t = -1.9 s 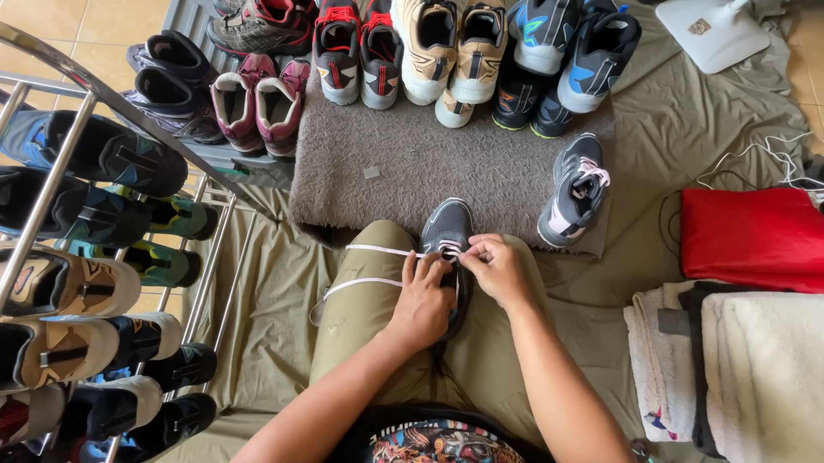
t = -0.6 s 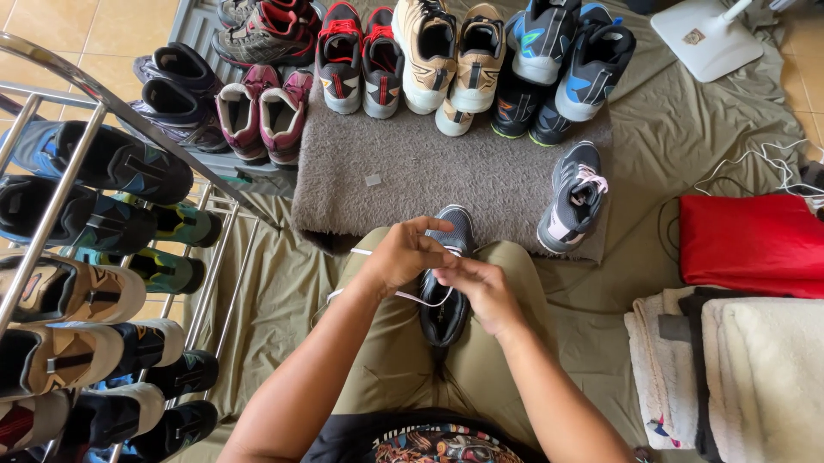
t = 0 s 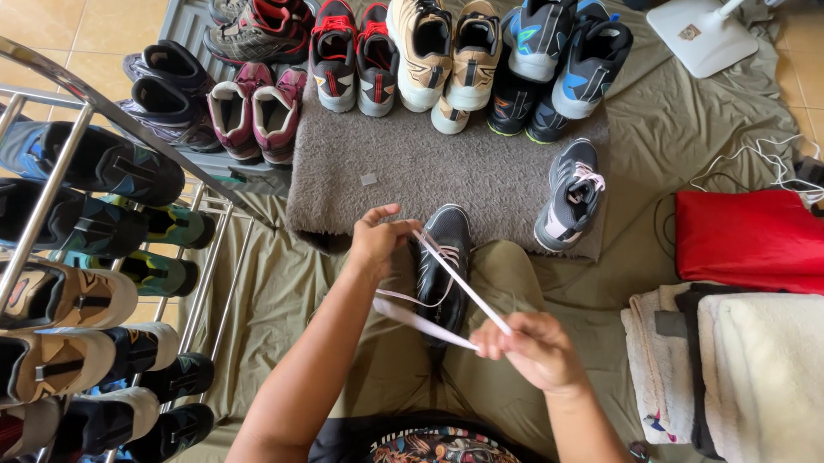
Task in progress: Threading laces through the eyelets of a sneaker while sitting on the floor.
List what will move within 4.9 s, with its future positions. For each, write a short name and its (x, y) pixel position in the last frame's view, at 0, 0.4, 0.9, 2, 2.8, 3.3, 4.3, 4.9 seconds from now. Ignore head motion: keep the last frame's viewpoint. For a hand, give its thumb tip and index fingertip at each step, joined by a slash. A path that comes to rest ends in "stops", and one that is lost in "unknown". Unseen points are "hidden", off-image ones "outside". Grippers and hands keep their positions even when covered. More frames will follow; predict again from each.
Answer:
pale pink shoelace: (451, 270) (446, 273) (440, 253) (415, 246) (432, 251) (450, 262) (445, 265) (447, 269)
left hand: (407, 226)/(396, 208) (447, 227)/(450, 229) (410, 205)/(401, 216) (442, 283)/(423, 275) (433, 277)/(427, 251) (433, 282)/(440, 252) (426, 281)/(430, 259) (430, 283)/(428, 265)
right hand: (507, 337)/(504, 348) (486, 277)/(484, 291) (475, 294)/(477, 302) (423, 254)/(423, 248) (436, 269)/(438, 266) (503, 282)/(503, 285) (519, 272)/(524, 256) (468, 293)/(471, 304)

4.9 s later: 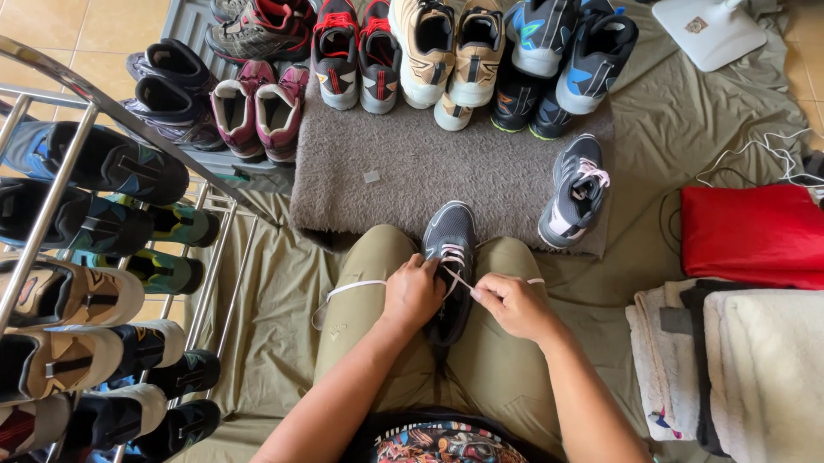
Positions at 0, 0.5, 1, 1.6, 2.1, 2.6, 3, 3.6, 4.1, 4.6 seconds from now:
pale pink shoelace: (455, 268) (452, 264) (468, 267) (466, 257) (474, 260) (460, 246) (471, 252) (454, 255) stops
left hand: (437, 282)/(436, 263) (362, 236)/(365, 218) (450, 274)/(459, 267) (466, 256)/(459, 258) (478, 256)/(471, 258) (446, 243)/(442, 244) (480, 251)/(472, 248) (402, 240)/(392, 201) (453, 281)/(455, 272) (454, 277)/(456, 269)
right hand: (476, 291)/(478, 303) (530, 289)/(529, 297) (539, 290)/(544, 294) (470, 263)/(466, 260) (485, 268)/(479, 271) (559, 250)/(556, 250) (502, 261)/(495, 259) (542, 279)/(540, 274) (469, 257)/(471, 253) (461, 266)/(469, 265)

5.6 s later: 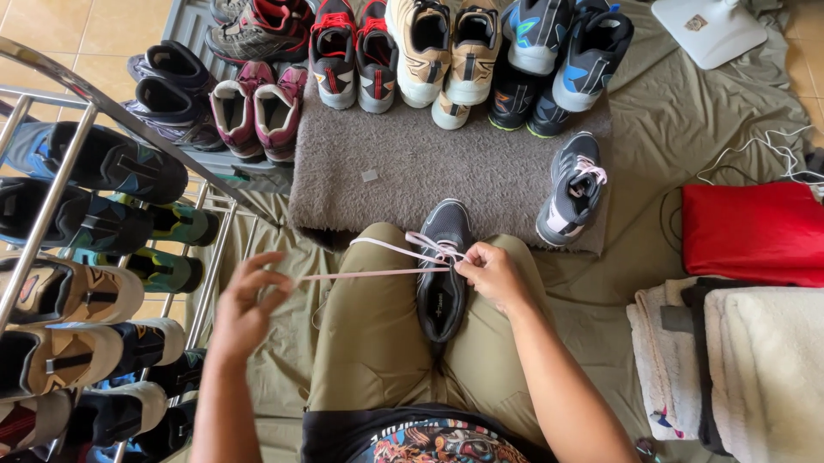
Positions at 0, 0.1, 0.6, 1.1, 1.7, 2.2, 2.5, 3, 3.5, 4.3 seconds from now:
pale pink shoelace: (420, 262) (419, 263) (433, 259) (451, 255) (442, 257) (454, 255) (460, 252) (457, 253) (446, 252) (438, 248)
left hand: (291, 291)/(291, 290) (246, 288)/(246, 288) (387, 266)/(386, 251) (451, 289)/(445, 283) (445, 353)/(448, 357) (449, 279)/(436, 269) (460, 271)/(454, 255) (442, 256)/(441, 255) (349, 205)/(337, 209) (368, 218)/(357, 216)
right hand: (458, 266)/(465, 267) (459, 267)/(464, 267) (462, 264)/(471, 263) (479, 259)/(488, 255) (455, 278)/(465, 263) (473, 273)/(473, 262) (470, 273)/(470, 260) (469, 273)/(470, 260) (468, 271)/(469, 257) (446, 247)/(447, 245)

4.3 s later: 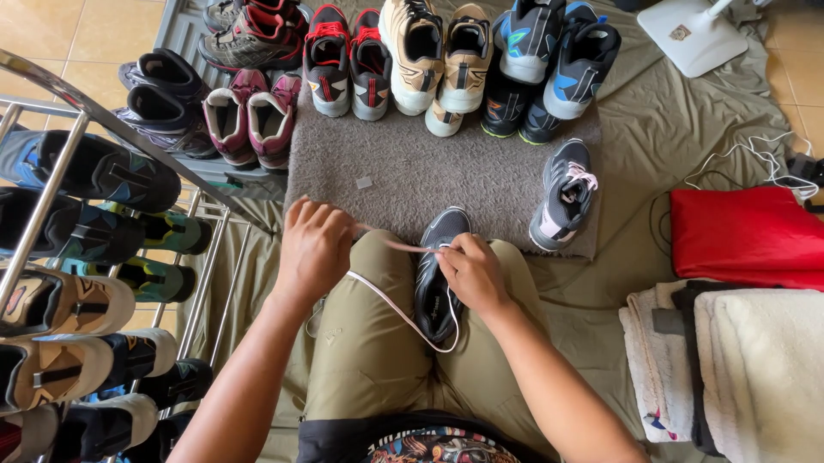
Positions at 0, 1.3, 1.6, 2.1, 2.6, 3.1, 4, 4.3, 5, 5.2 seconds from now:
pale pink shoelace: (430, 255) (435, 257) (444, 249) (447, 255) (432, 250) (425, 251) (432, 254) (432, 255) (458, 270) (461, 271)
left hand: (359, 227)/(348, 224) (437, 192)/(434, 200) (397, 154)/(401, 166) (447, 281)/(434, 278) (442, 288)/(432, 285) (440, 285)/(431, 279) (432, 278)/(432, 266) (431, 281)/(431, 269) (429, 282)/(434, 256) (432, 284)/(438, 257)
right hand: (438, 253)/(439, 252) (438, 247)/(441, 266) (478, 289)/(480, 298) (458, 246)/(459, 242) (442, 259)/(446, 252) (437, 260)/(437, 256) (438, 269)/(443, 269) (438, 269)/(444, 272) (765, 336)/(777, 351) outside

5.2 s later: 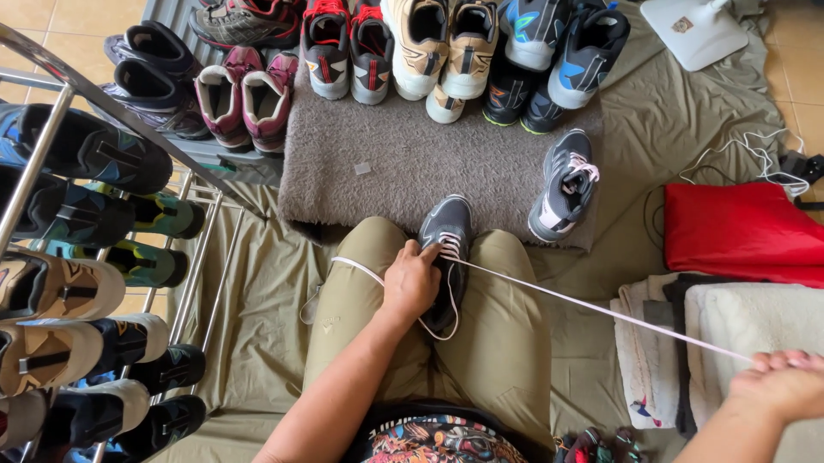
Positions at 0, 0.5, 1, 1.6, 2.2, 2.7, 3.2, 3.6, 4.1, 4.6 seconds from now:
pale pink shoelace: (457, 260) (452, 256) (447, 254) (455, 254) (457, 253) (452, 251) (451, 250) (451, 250) (448, 248) (425, 259)
left hand: (431, 272)/(437, 245) (436, 265)/(431, 251) (432, 259)/(428, 247) (455, 276)/(449, 261) (456, 278)/(448, 271) (458, 278)/(453, 265) (460, 279)/(453, 260) (446, 277)/(454, 261) (447, 267)/(447, 266) (270, 263)/(268, 262)
right hand: (812, 368)/(812, 372) (494, 264)/(501, 252) (455, 272)/(460, 258) (661, 310)/(648, 299) (689, 290)/(698, 295) (470, 265)/(463, 258) (470, 264)/(465, 262) (469, 261)/(464, 261) (450, 268)/(457, 252) (449, 270)/(463, 254)

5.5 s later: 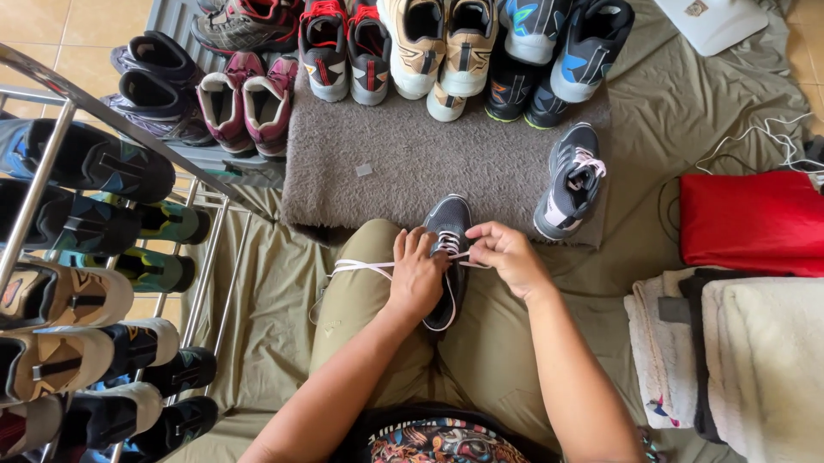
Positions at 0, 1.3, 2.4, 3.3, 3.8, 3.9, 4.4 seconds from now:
pale pink shoelace: (449, 253) (448, 258) (452, 258) (451, 259) (451, 267) (449, 272) (452, 253)
left hand: (448, 269)/(442, 260) (447, 292)/(442, 291) (462, 320)/(442, 309) (452, 305)/(442, 315) (452, 273)/(454, 280) (445, 262)/(450, 269) (396, 199)/(405, 199)
right hand: (471, 250)/(469, 233) (450, 272)/(459, 248) (483, 257)/(477, 254) (476, 260)/(475, 254) (415, 314)/(415, 300) (436, 296)/(428, 302) (552, 333)/(540, 326)

